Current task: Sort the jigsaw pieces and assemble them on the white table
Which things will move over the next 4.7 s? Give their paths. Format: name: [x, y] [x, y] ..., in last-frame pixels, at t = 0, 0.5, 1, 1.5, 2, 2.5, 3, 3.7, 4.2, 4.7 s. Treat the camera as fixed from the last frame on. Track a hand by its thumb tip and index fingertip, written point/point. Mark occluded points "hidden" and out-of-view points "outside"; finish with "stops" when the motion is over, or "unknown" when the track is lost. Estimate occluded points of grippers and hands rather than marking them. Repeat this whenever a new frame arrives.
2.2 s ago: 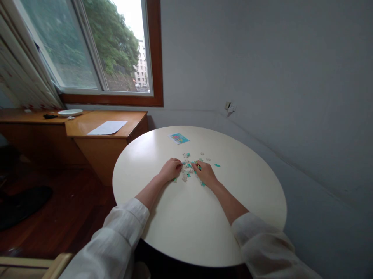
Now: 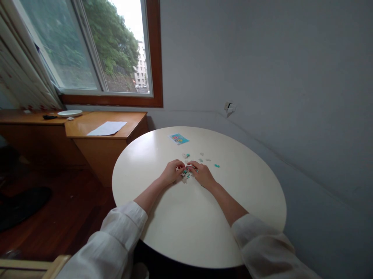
left hand: [185, 168]/[185, 170] [186, 166]/[185, 168] [189, 165]/[186, 169] [190, 167]/[186, 169] [191, 166]/[185, 169] [181, 167]/[181, 167] [177, 166]/[180, 163] [176, 164]/[179, 157] [179, 167]/[184, 166] [176, 165]/[182, 163]
right hand: [190, 168]/[186, 165] [190, 164]/[188, 164] [193, 163]/[193, 164] [190, 163]/[191, 164] [189, 165]/[186, 163] [205, 157]/[208, 151] [188, 159]/[189, 153] [196, 170]/[194, 163] [200, 162]/[196, 158] [194, 171]/[189, 173]

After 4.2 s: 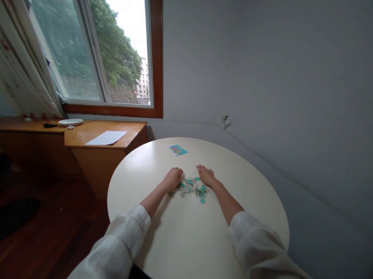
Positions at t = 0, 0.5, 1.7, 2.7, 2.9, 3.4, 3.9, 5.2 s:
pile of jigsaw pieces: [192, 187] [192, 187] [188, 181] [190, 183] [188, 182] [188, 180] [192, 182] [195, 183]
left hand: [180, 175]/[184, 175] [177, 173]/[182, 172] [188, 169]/[187, 170] [182, 172]/[185, 170] [182, 173]/[185, 171] [182, 175]/[185, 173] [182, 174]/[185, 172] [191, 182]/[191, 176]
right hand: [200, 171]/[197, 167] [195, 180]/[190, 182] [189, 171]/[189, 170] [192, 174]/[189, 170] [186, 190]/[186, 172] [191, 177]/[187, 176] [195, 167]/[199, 176] [196, 171]/[194, 175]

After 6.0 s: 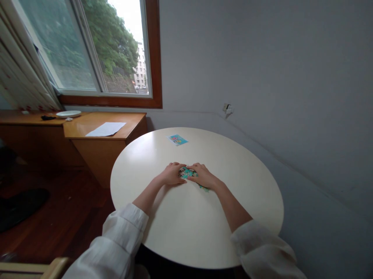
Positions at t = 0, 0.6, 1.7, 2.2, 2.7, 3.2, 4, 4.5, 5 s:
left hand: [184, 181]/[186, 166] [180, 168]/[186, 167] [180, 173]/[186, 167] [180, 166]/[183, 162] [178, 160]/[178, 160] [177, 160]/[177, 160] [175, 160]/[178, 160] stops
right hand: [188, 177]/[186, 168] [189, 167]/[185, 165] [186, 173]/[185, 168] [191, 164]/[189, 165] [194, 161]/[195, 166] [195, 161]/[196, 167] [197, 163]/[192, 164] [195, 164]/[194, 168] [187, 194]/[188, 203]

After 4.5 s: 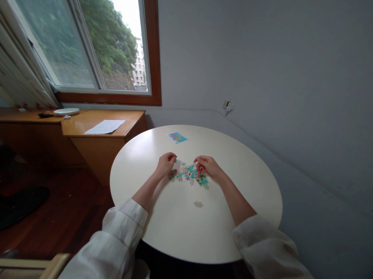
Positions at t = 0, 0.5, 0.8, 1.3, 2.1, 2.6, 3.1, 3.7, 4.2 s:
left hand: [174, 158]/[177, 158] [174, 158]/[177, 158] [171, 159]/[174, 159] [171, 163]/[171, 162] [172, 164]/[173, 164] stops
right hand: [195, 160]/[194, 164] [187, 191]/[188, 200] [188, 164]/[189, 168] [195, 170]/[204, 177] [196, 160]/[202, 168] [196, 160]/[202, 169] [200, 156]/[206, 165] [205, 154]/[209, 163] [202, 156]/[206, 165]

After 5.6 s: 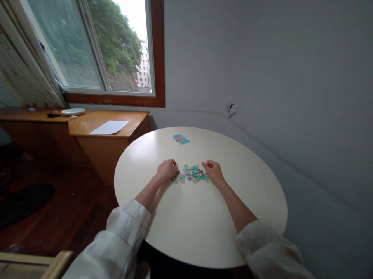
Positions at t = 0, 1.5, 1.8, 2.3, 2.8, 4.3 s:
left hand: [176, 166]/[176, 166] [180, 169]/[183, 169] stops
right hand: [201, 162]/[205, 169] [198, 164]/[198, 165] [200, 162]/[200, 164] stops

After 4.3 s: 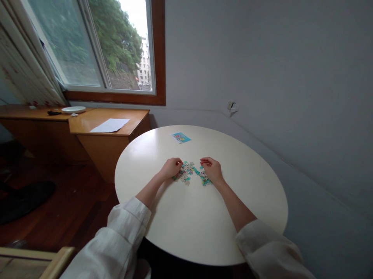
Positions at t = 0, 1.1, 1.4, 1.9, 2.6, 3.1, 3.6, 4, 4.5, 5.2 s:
teal jigsaw piece: hidden hidden hidden hidden hidden [176, 158] [179, 156] [178, 156] [180, 157] [184, 165]
left hand: [179, 165]/[183, 165] [178, 162]/[182, 162] [178, 162]/[182, 163] [180, 167]/[179, 164] [178, 163]/[180, 163] [180, 159]/[181, 160] [180, 157]/[181, 156] [177, 156]/[180, 155] [179, 158]/[181, 156] [182, 166]/[185, 164]
right hand: [203, 163]/[200, 161] [192, 171]/[187, 170] [198, 167]/[194, 165] [198, 165]/[195, 163] [198, 164]/[197, 167] [199, 164]/[198, 168] [197, 164]/[197, 168] [198, 164]/[197, 167] [199, 164]/[198, 168] [197, 168]/[196, 168]

